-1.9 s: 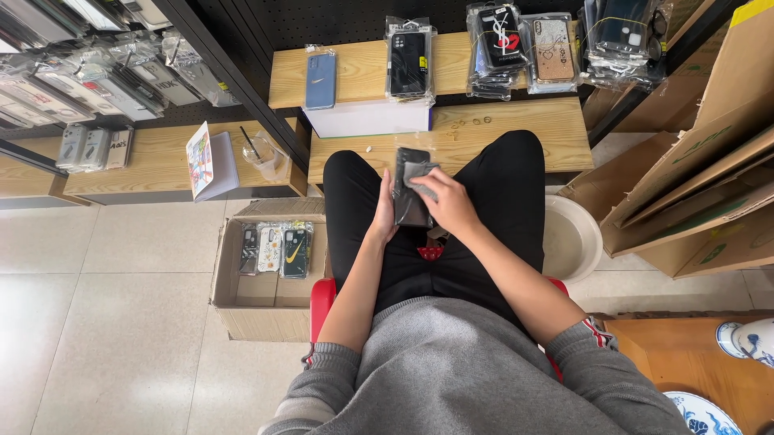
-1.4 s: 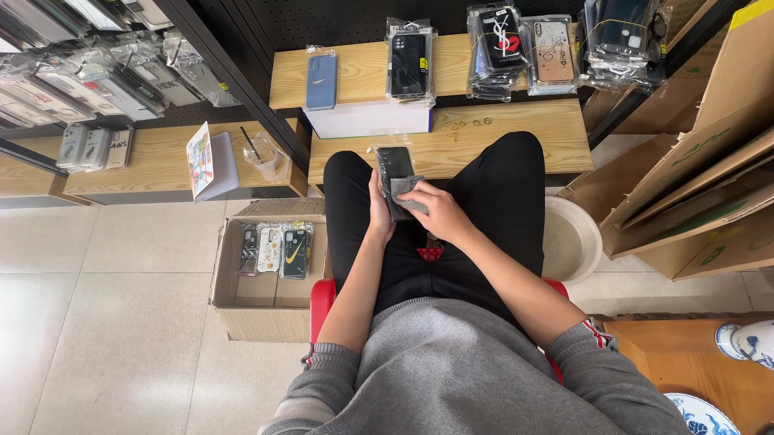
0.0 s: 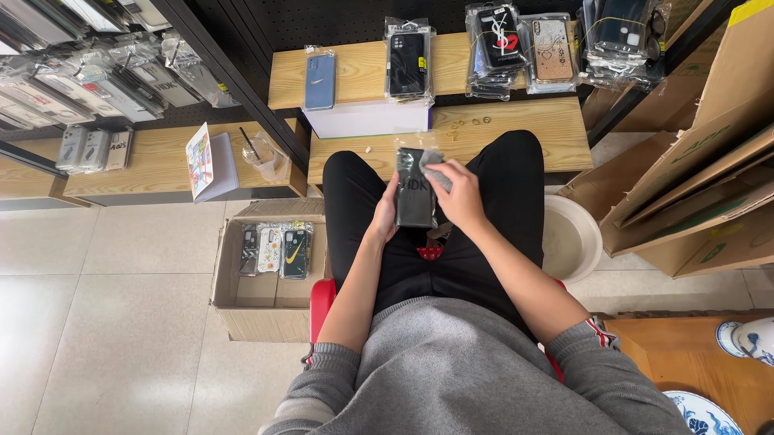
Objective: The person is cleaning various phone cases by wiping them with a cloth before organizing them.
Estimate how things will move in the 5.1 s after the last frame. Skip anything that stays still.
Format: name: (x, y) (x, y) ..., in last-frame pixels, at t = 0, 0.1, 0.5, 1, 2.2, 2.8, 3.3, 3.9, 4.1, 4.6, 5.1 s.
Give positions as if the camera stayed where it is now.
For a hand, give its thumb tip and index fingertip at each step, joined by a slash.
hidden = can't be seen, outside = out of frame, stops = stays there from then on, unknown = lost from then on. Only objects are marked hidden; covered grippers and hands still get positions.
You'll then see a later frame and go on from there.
black HDK phone case in plastic bag: (415, 188) (421, 192) (424, 204) (405, 183) (380, 176) (402, 183) (391, 179) (420, 194) (410, 191) (417, 199) (418, 206)
gray cleaning cloth: (435, 169) (444, 164) (438, 165) (414, 187) (402, 204) (425, 176) (417, 187) (440, 166) (419, 181) (434, 172) (432, 172)
left hand: (397, 171)/(415, 175) (406, 175)/(422, 179) (421, 178)/(426, 181) (390, 169)/(412, 171) (373, 174)/(366, 166) (393, 171)/(396, 166) (380, 174)/(381, 167) (420, 174)/(412, 176) (398, 170)/(408, 171) (410, 174)/(425, 179) (401, 175)/(430, 190)
right hand: (427, 174)/(425, 167) (434, 169)/(436, 160) (433, 170)/(430, 162) (408, 198)/(403, 189) (397, 215)/(393, 212) (419, 184)/(414, 175) (412, 193)/(405, 186) (430, 172)/(429, 164) (414, 192)/(409, 185) (424, 178)/(422, 170) (424, 180)/(423, 171)

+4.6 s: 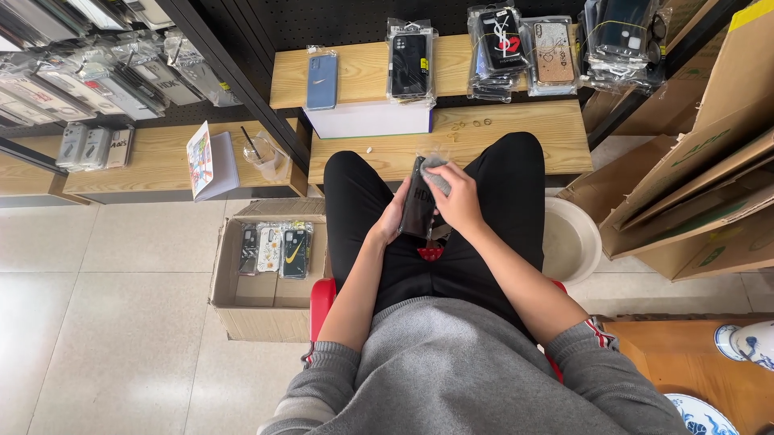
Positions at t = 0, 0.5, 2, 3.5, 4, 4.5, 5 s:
black HDK phone case in plastic bag: (418, 199) (419, 207) (390, 178) (411, 187) (407, 51) (407, 53) (408, 60)
gray cleaning cloth: (435, 173) (434, 173) (416, 188) (449, 173) (447, 171) stops
left hand: (412, 175)/(427, 180) (402, 175)/(431, 191) (373, 174)/(378, 173) (410, 161)/(425, 175) (423, 50)/(394, 33) (403, 25)/(381, 25) (337, 84)/(307, 85)
right hand: (425, 179)/(424, 171) (426, 181)/(425, 172) (411, 194)/(406, 188) (448, 160)/(449, 158) (443, 155)/(444, 158) stops

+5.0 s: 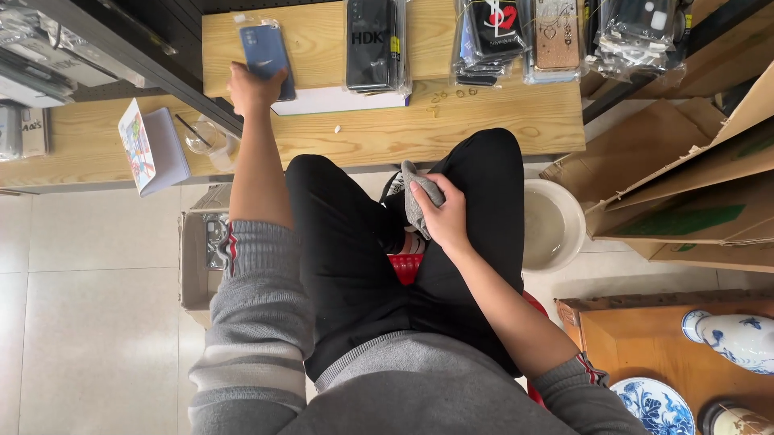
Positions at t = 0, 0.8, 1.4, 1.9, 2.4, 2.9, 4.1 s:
blue Nike phone case in plastic bag: (267, 60) (386, 204) (403, 213) (369, 203) (401, 222) (375, 204) (400, 221)
gray cleaning cloth: (418, 197) (404, 215) (414, 210) (383, 239) (419, 204) (390, 228) (422, 206)
left hand: (286, 72)/(249, 73) (379, 199)/(389, 192) (385, 205)/(408, 207) (345, 197)/(380, 191) (385, 212)/(407, 210) (349, 198)/(382, 193) (383, 212)/(404, 207)
right hand: (412, 184)/(414, 181) (394, 219)/(393, 210) (404, 218)/(398, 211) (380, 251)/(374, 246) (407, 211)/(404, 204) (386, 237)/(379, 231) (408, 206)/(408, 200)

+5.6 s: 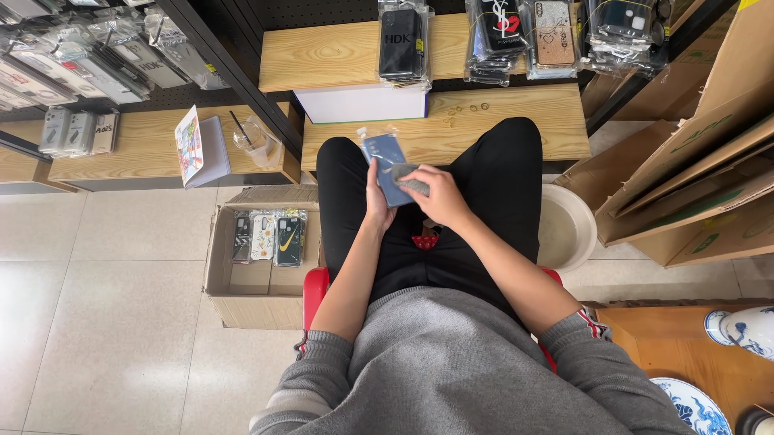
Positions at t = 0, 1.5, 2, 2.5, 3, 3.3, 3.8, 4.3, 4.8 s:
blue Nike phone case in plastic bag: (391, 169) (412, 177) (391, 169) (410, 176) (387, 166) (419, 181) (425, 185) (406, 172) (409, 181)
gray cleaning cloth: (408, 179) (426, 164) (415, 173) (439, 153) (413, 175) (441, 153) (446, 148) (410, 175) (425, 160)
left hand: (372, 159)/(400, 160) (397, 156)/(412, 161) (376, 152)/(393, 154) (397, 160)/(413, 166) (368, 155)/(389, 157) (419, 160)/(420, 158) (424, 166)/(429, 163) (391, 163)/(406, 158) (410, 162)/(412, 149)
right hand: (403, 186)/(399, 181) (417, 172)/(415, 165) (408, 181)/(406, 175) (426, 154)/(427, 150) (408, 183)/(405, 178) (429, 156)/(430, 149) (437, 150)/(438, 143) (406, 184)/(401, 178) (418, 170)/(414, 161)

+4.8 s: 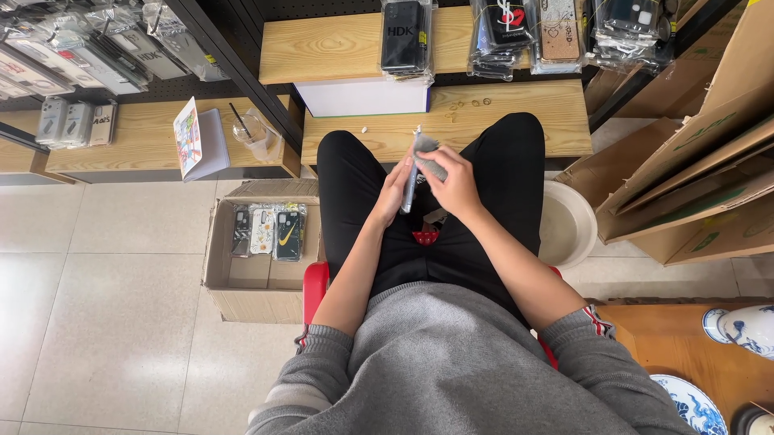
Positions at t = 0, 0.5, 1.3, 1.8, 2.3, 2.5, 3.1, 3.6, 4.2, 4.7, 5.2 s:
blue Nike phone case in plastic bag: (411, 176) (403, 169) (365, 164) (369, 168) (369, 167) (378, 164) (409, 169) (420, 181) (420, 172) (401, 163) (430, 177)
gray cleaning cloth: (427, 155) (416, 168) (393, 191) (394, 188) (400, 183) (398, 182) (410, 172) (442, 147) (449, 142) (427, 159) (448, 144)
left hand: (412, 156)/(414, 144) (401, 157)/(407, 142) (347, 154)/(371, 150) (350, 158)/(378, 153) (353, 160)/(382, 154) (358, 153)/(389, 151) (395, 158)/(415, 160) (418, 160)/(432, 175) (425, 168)/(407, 153) (401, 153)/(406, 163) (437, 171)/(435, 179)
right hand: (420, 165)/(416, 156) (406, 176)/(400, 167) (384, 201)/(381, 195) (385, 203)/(379, 195) (393, 197)/(387, 189) (390, 196)/(385, 187) (403, 181)/(396, 174) (429, 153)/(428, 142) (439, 144)/(439, 136) (422, 169)/(417, 162) (439, 150)/(437, 141)

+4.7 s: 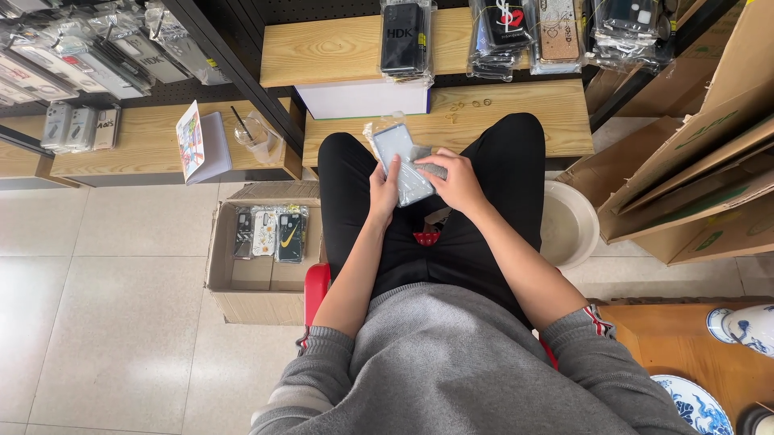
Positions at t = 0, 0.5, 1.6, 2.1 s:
blue Nike phone case in plastic bag: (402, 164) (430, 179) (412, 177) (415, 179)
gray cleaning cloth: (427, 161) (448, 145) (416, 173) (423, 172)
left hand: (401, 154)/(406, 165) (437, 172)/(435, 180) (390, 151)/(403, 157) (395, 160)/(405, 161)
right hand: (422, 170)/(417, 164) (439, 151)/(437, 142) (411, 184)/(403, 179) (412, 180)/(403, 174)

